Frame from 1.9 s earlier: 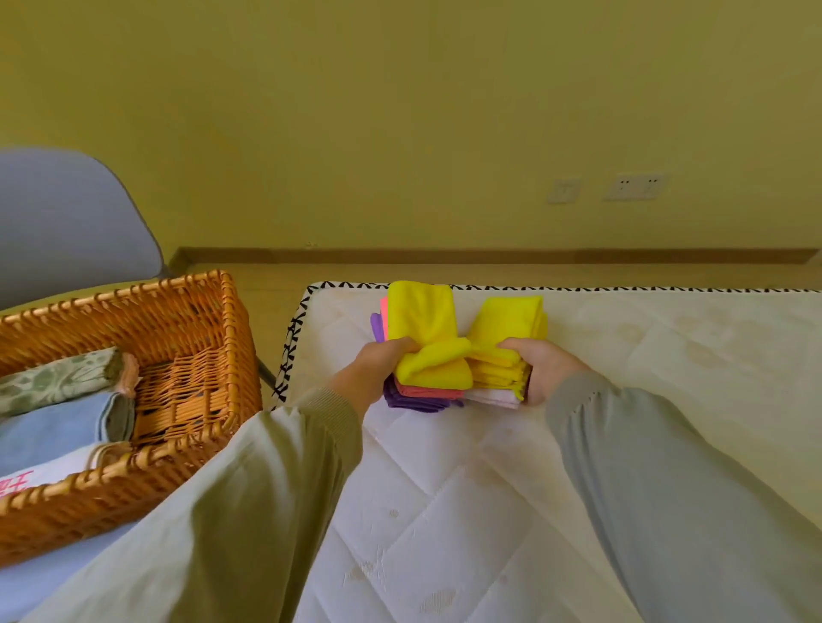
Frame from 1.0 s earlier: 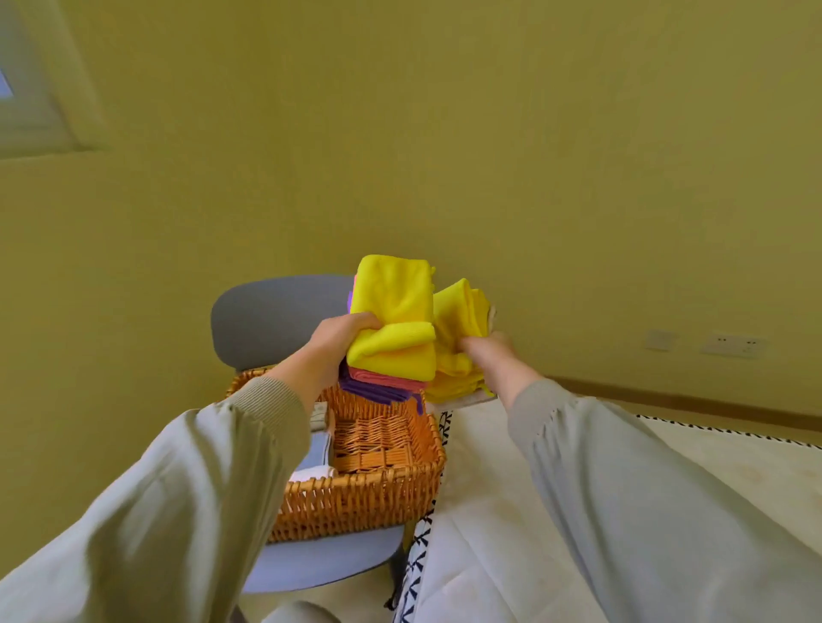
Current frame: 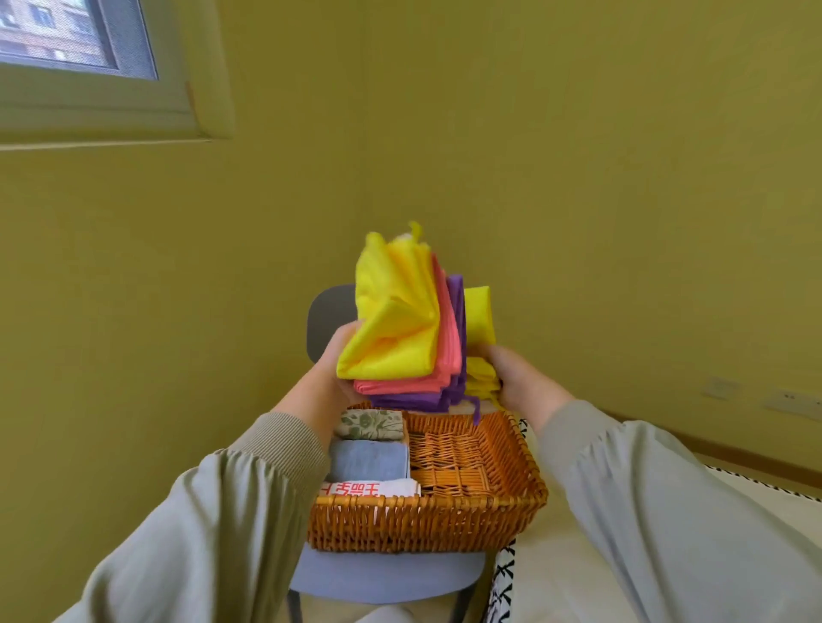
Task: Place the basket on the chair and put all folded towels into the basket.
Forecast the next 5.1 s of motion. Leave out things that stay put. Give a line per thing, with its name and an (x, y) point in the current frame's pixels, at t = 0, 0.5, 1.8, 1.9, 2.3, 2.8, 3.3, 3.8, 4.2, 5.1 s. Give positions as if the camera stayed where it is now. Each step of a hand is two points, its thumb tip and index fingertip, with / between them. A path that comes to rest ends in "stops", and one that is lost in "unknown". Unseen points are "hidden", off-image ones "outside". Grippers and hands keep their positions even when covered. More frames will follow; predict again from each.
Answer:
stack of yellow, pink and purple folded towels: (403, 324) (387, 353) (368, 448) (368, 448) (367, 442) (396, 399) (420, 385) (459, 401) (466, 467) (456, 485)
stack of yellow and white folded towels: (479, 342) (456, 333) (447, 441) (447, 440) (441, 434) (451, 421) stops
left hand: (375, 327)/(392, 335) (386, 346)/(394, 356) (359, 444)/(332, 447) (359, 444)/(332, 446) (364, 436)/(335, 440) (394, 390)/(365, 384) (410, 385)/(391, 397) (438, 390)/(409, 387) (454, 447)/(426, 436) (443, 499)/(448, 460)
right hand: (465, 355)/(459, 358) (447, 350)/(447, 348) (458, 424)/(454, 421) (451, 426)/(450, 424) (443, 430)/(448, 434) (414, 394)/(407, 398) (443, 401)/(437, 425) (482, 405)/(480, 398) (483, 450)/(498, 431) (475, 490)/(464, 459)

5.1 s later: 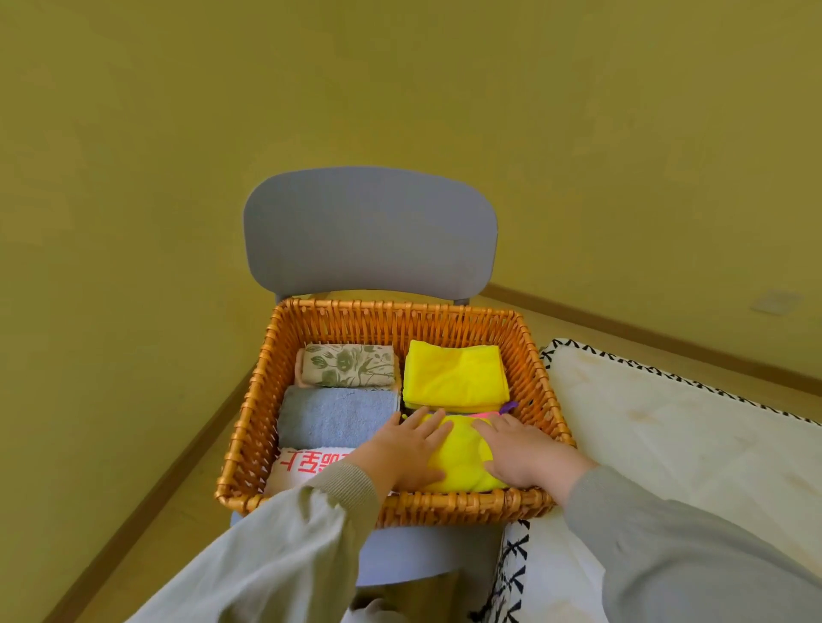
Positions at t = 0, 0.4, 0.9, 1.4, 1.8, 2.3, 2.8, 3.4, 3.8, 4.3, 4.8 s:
stack of yellow, pink and purple folded towels: (461, 451) (458, 446) (494, 462) (550, 471) (523, 475) (488, 431) (272, 336) outside hidden hidden hidden
stack of yellow and white folded towels: (455, 375) (455, 375) (466, 411) (467, 456) (438, 473) (383, 446) (108, 369) outside hidden hidden hidden
wicker basket: (398, 414) (398, 414) (413, 452) (465, 515) (464, 537) (432, 509) (234, 453) outside hidden hidden hidden
left hand: (444, 468)/(451, 415) (434, 447)/(424, 432) (420, 520)/(401, 502) (591, 600)/(556, 583) (341, 509)/(303, 468) (293, 500)/(283, 479) (24, 486)/(36, 460) outside unknown
right hand: (485, 456)/(472, 413) (488, 442)/(480, 412) (579, 449)/(583, 446) (592, 502)/(590, 490) (584, 517)/(595, 481) (565, 445)/(568, 428) (392, 350)/(391, 349) (83, 198)/(91, 208) outside unknown

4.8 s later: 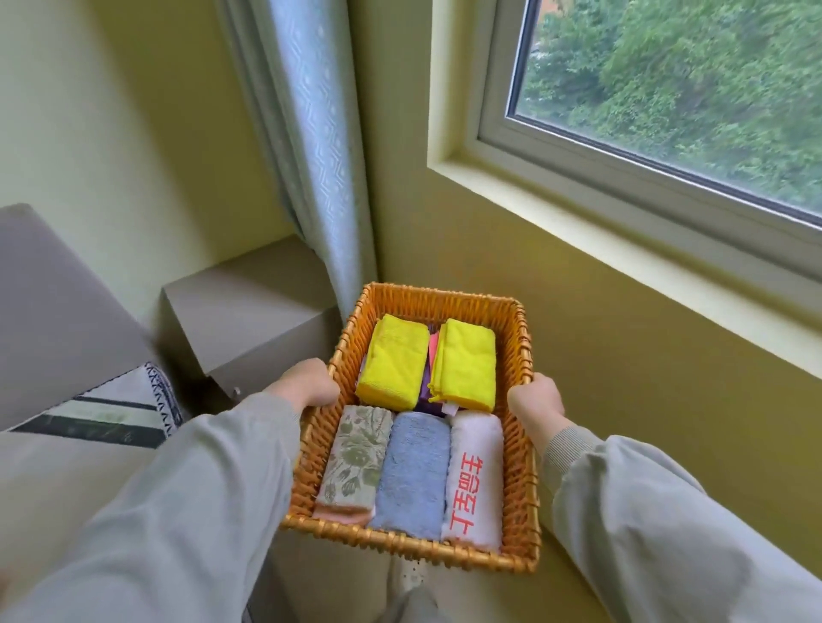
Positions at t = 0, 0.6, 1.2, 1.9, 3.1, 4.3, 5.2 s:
stack of yellow, pink and purple folded towels: (464, 366) (296, 269) (236, 219) (260, 231) (255, 220) hidden hidden
stack of yellow and white folded towels: (393, 362) (235, 269) (185, 202) (226, 204) (228, 205) hidden hidden
wicker basket: (423, 421) (263, 303) (192, 227) (219, 227) (216, 212) hidden hidden
left hand: (328, 397)/(327, 396) (198, 341)/(199, 342) (167, 259)/(170, 263) (210, 244)/(206, 247) (337, 256)/(354, 259) outside outside
right hand: (522, 392)/(517, 387) (345, 286)/(346, 284) (279, 249)/(287, 250) (279, 273)/(291, 274) (370, 262)/(381, 269) unknown

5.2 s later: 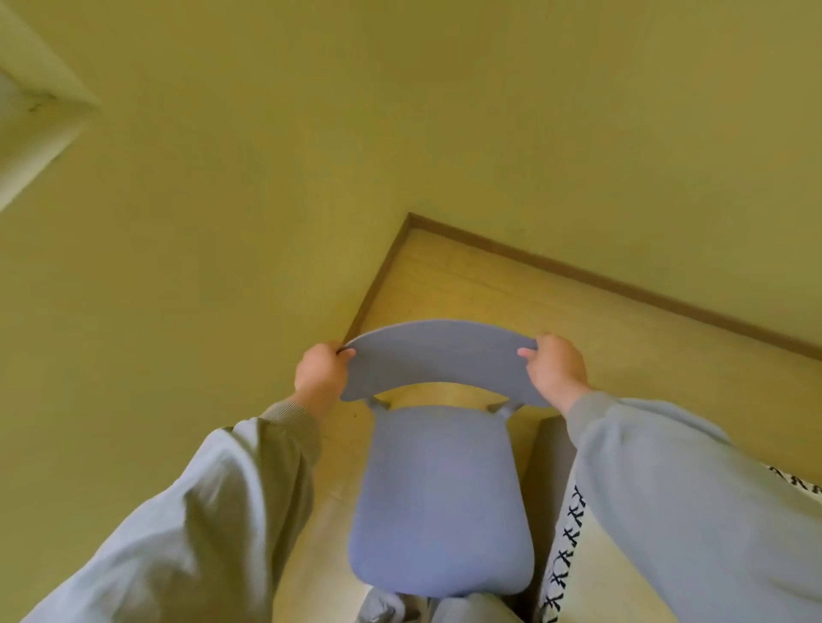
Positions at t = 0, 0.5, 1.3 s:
gray plastic chair: (442, 450) (436, 325) (436, 191)
left hand: (344, 349)/(342, 361) (371, 214)/(365, 230) (401, 89)/(394, 101)
right hand: (527, 347)/(536, 354) (544, 240)/(550, 251) (534, 116)/(541, 126)

